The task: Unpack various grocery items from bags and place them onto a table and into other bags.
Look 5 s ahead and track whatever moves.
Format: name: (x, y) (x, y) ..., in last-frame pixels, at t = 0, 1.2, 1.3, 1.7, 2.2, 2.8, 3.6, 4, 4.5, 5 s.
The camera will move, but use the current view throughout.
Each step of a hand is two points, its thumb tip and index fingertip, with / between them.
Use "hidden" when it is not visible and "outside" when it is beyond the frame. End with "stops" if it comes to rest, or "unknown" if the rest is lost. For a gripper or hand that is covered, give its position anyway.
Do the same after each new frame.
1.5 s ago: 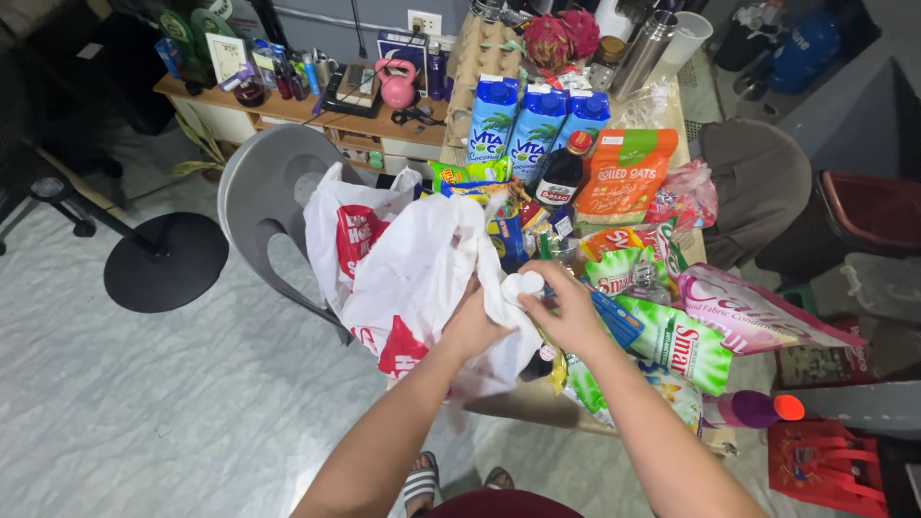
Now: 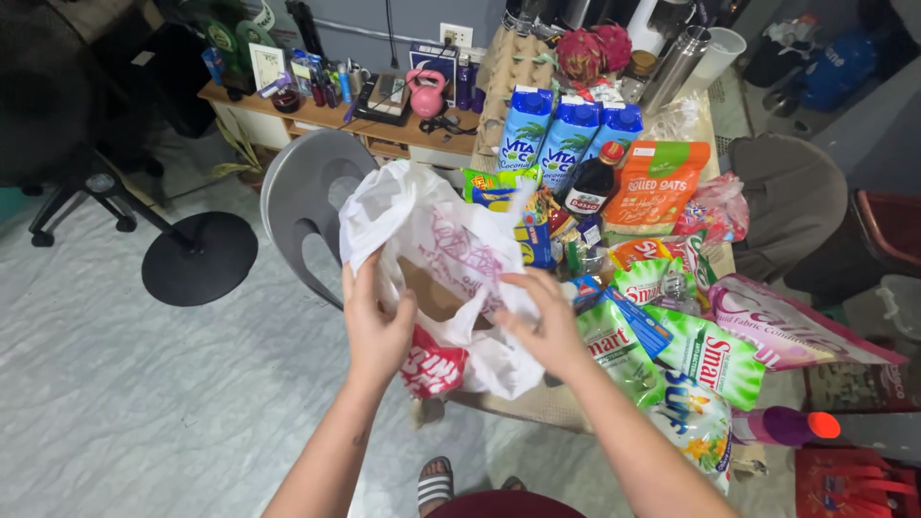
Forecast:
white plastic bag with red print: (439, 281) (427, 338) (421, 337) (375, 259) (379, 217) (402, 284) (374, 235) (393, 245) stops
left hand: (403, 294)/(380, 241) (396, 343)/(373, 311) (369, 337)/(349, 306) (322, 231)/(293, 197) (348, 215)/(323, 177) (359, 265)/(363, 235) (350, 201)/(354, 182) (429, 268)/(448, 251) (473, 513)/(507, 503) (480, 464)/(506, 449)
right hand: (496, 319)/(505, 281) (476, 371)/(480, 320) (469, 362)/(489, 297) (431, 271)/(424, 249) (375, 208)/(389, 178) (371, 268)/(384, 244) (360, 207)/(367, 185) (453, 329)/(468, 316) outside outside

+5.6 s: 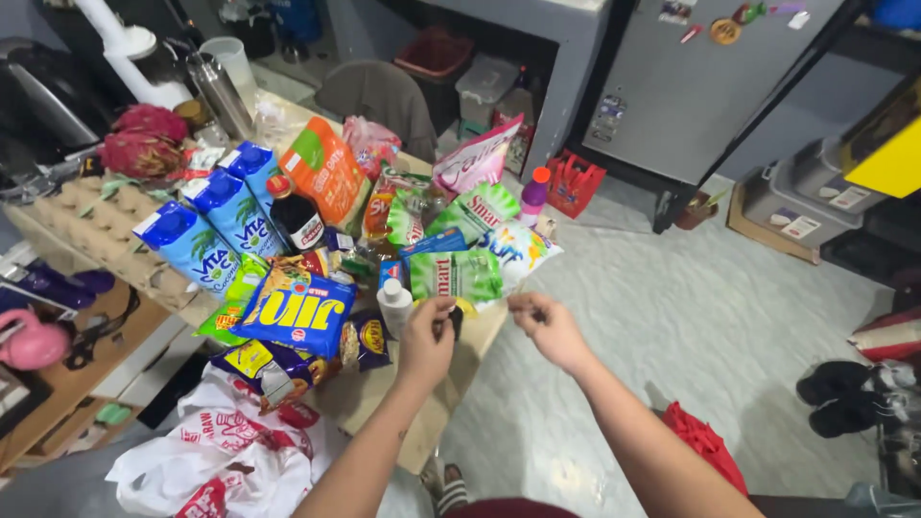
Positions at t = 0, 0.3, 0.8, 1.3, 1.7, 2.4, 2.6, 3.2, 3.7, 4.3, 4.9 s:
green Smart dishwashing liquid pouch: (478, 213) (478, 213) (461, 200) (439, 170) (396, 152) (372, 157) (373, 159) (336, 182) (359, 178) (434, 159) (469, 123)
green Smart dishwashing liquid pouch: (455, 273) (455, 273) (455, 273) (455, 273) (455, 273) (429, 157) (414, 141) (384, 168) (405, 170) hidden hidden
green Smart dishwashing liquid pouch: hidden hidden hidden hidden hidden hidden hidden (421, 212) (425, 178) hidden hidden
left hand: (446, 319)/(449, 300) (447, 283)/(447, 263) (427, 208)/(423, 193) (456, 183)/(420, 157) (403, 165)/(394, 159) (386, 162)/(370, 156) (384, 161)/(372, 153) (338, 181)/(307, 184) (360, 176)/(347, 171) (427, 163)/(413, 146) (465, 113)/(456, 106)
right hand: (517, 317)/(510, 304) (502, 257)/(498, 245) (489, 198)/(493, 175) (455, 133)/(452, 125) (460, 162)/(463, 159) (448, 160)/(442, 159) (427, 121)/(415, 126) (414, 201)/(399, 194) (394, 146)/(389, 141) (428, 90)/(418, 89) (516, 117)/(497, 99)

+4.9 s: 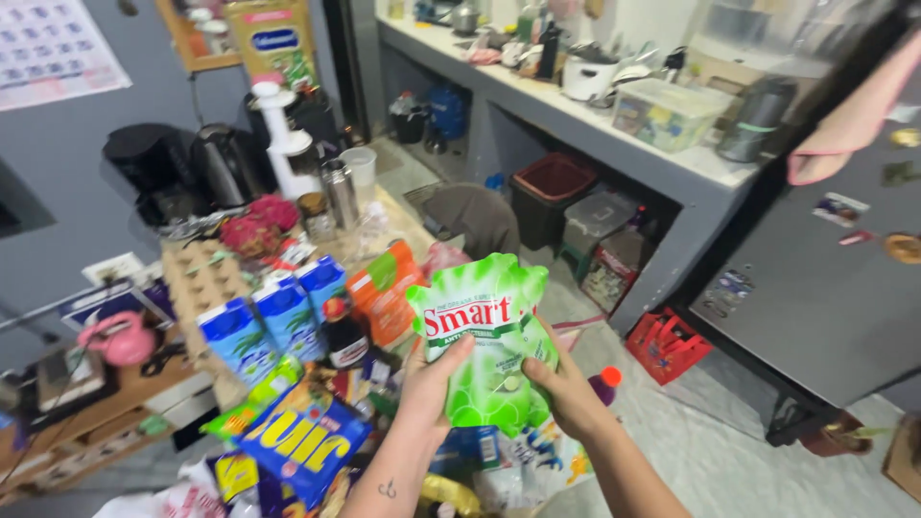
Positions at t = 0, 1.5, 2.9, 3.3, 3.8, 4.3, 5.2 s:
green Smart dishwashing liquid pouch: (479, 340) (744, 146) (443, 31) (427, 18) (421, 11) (426, 22) (428, 17)
left hand: (467, 341)/(466, 321) (729, 172)/(703, 161) (443, 37)/(434, 39) (427, 24)/(419, 26) (424, 23)/(418, 22) (427, 34)/(421, 24) (427, 40)/(419, 23)
right hand: (525, 364)/(524, 316) (743, 174)/(734, 165) (457, 40)/(456, 43) (438, 30)/(439, 32) (431, 27)/(431, 30) (436, 45)/(437, 41) (434, 33)/(445, 26)

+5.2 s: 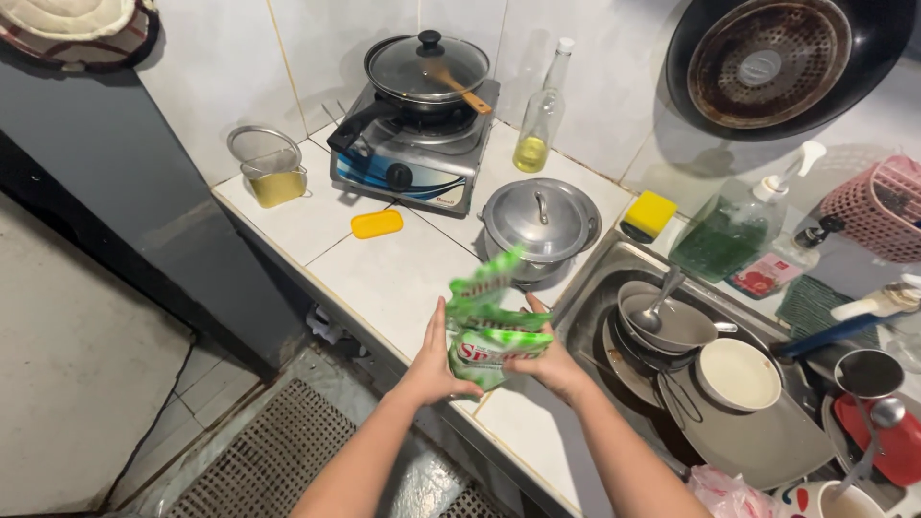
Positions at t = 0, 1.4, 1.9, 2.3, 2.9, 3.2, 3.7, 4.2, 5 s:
green Smart dishwashing liquid pouch: (494, 353) (504, 365) (470, 465) (470, 465) hidden hidden hidden hidden hidden
left hand: (481, 394)/(437, 294) (482, 393)/(456, 343) (544, 450)/(535, 410) outside unknown
right hand: (509, 367)/(533, 292) (521, 342)/(516, 310) (622, 449)/(616, 420) outside unknown

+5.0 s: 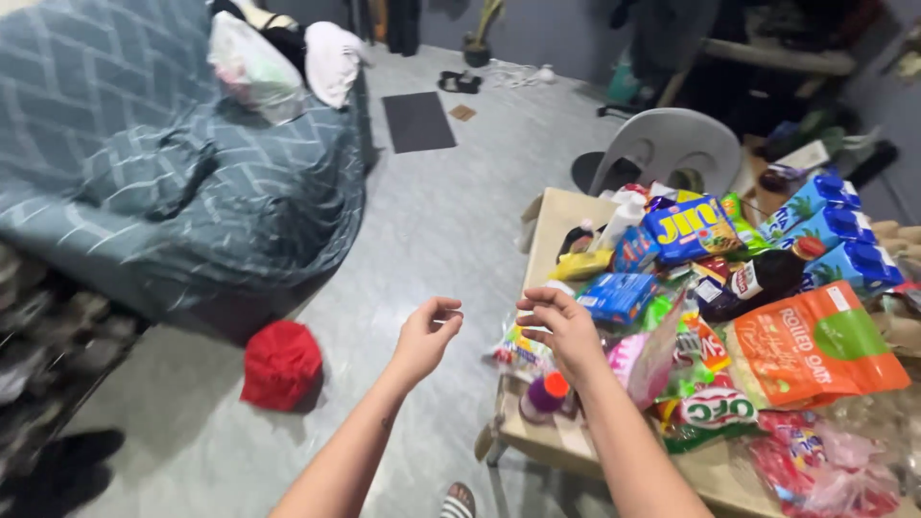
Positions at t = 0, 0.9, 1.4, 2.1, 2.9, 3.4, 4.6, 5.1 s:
white plastic bottle: (622, 220) (622, 220) (622, 220) (622, 220) (622, 220) (622, 220) (630, 191) (621, 180)
green Smart dishwashing liquid pouch: (665, 311) (665, 311) (665, 311) (674, 320) (671, 249) (666, 258) (685, 268) (673, 262)
flat blue packet with barcode: (617, 296) (617, 296) (621, 286) (617, 279) (620, 272) (615, 249) stops
left hand: (461, 319)/(460, 306) (566, 209)/(573, 207) (628, 191)/(637, 189) (662, 282)/(680, 282) (673, 201)/(688, 208) (656, 187)/(692, 198) (621, 196)/(641, 186) (612, 189)/(638, 176)
right hand: (537, 310)/(529, 296) (619, 266)/(639, 270) (626, 274)/(640, 285) (624, 268)/(636, 276) (637, 274)/(640, 288) (673, 236)/(669, 243) (662, 218)/(679, 225) (655, 213)/(672, 218)

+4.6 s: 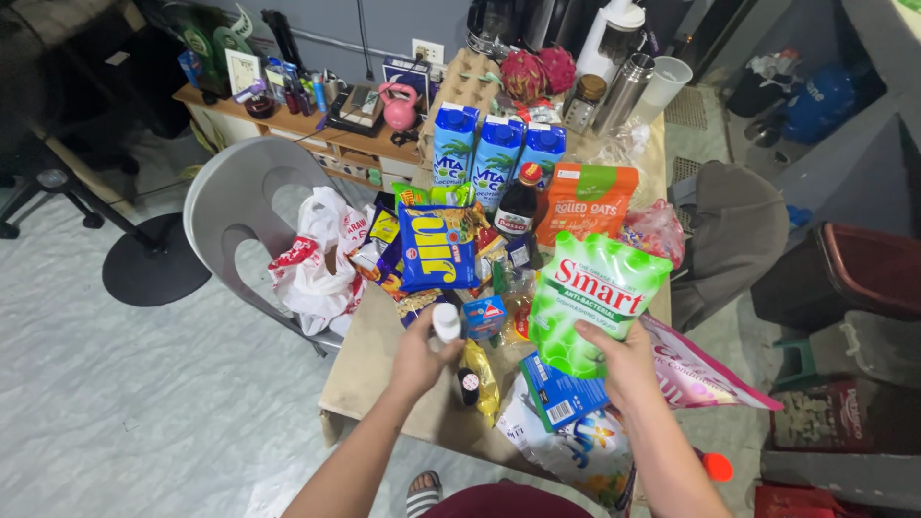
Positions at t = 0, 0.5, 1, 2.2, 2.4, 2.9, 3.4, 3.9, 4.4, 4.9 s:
white plastic bottle: (445, 325) (425, 335) (430, 335) (430, 335) (430, 335) (430, 335) hidden hidden hidden hidden
green Smart dishwashing liquid pouch: (591, 302) (582, 312) (584, 303) (635, 303) (638, 309) (660, 318) (877, 317) outside outside outside
pink Calla fabric conditioner pouch: (694, 374) (694, 374) (694, 374) (676, 353) (677, 358) (694, 368) outside outside outside outside
purple bottle with orange cap: (708, 465) (708, 465) (708, 465) (708, 465) (708, 465) (680, 436) (917, 439) outside outside outside
left hand: (461, 344)/(445, 310) (443, 354)/(425, 309) (567, 332)/(528, 256) (641, 313)/(642, 297) (642, 319)/(644, 302) (667, 329)/(666, 312) (908, 341)/(907, 325) outside outside outside
right hand: (579, 327)/(584, 307) (571, 335)/(576, 313) (590, 325)/(581, 306) (699, 393)/(700, 388) (695, 394)/(707, 378) (679, 434)/(701, 422) outside outside outside outside

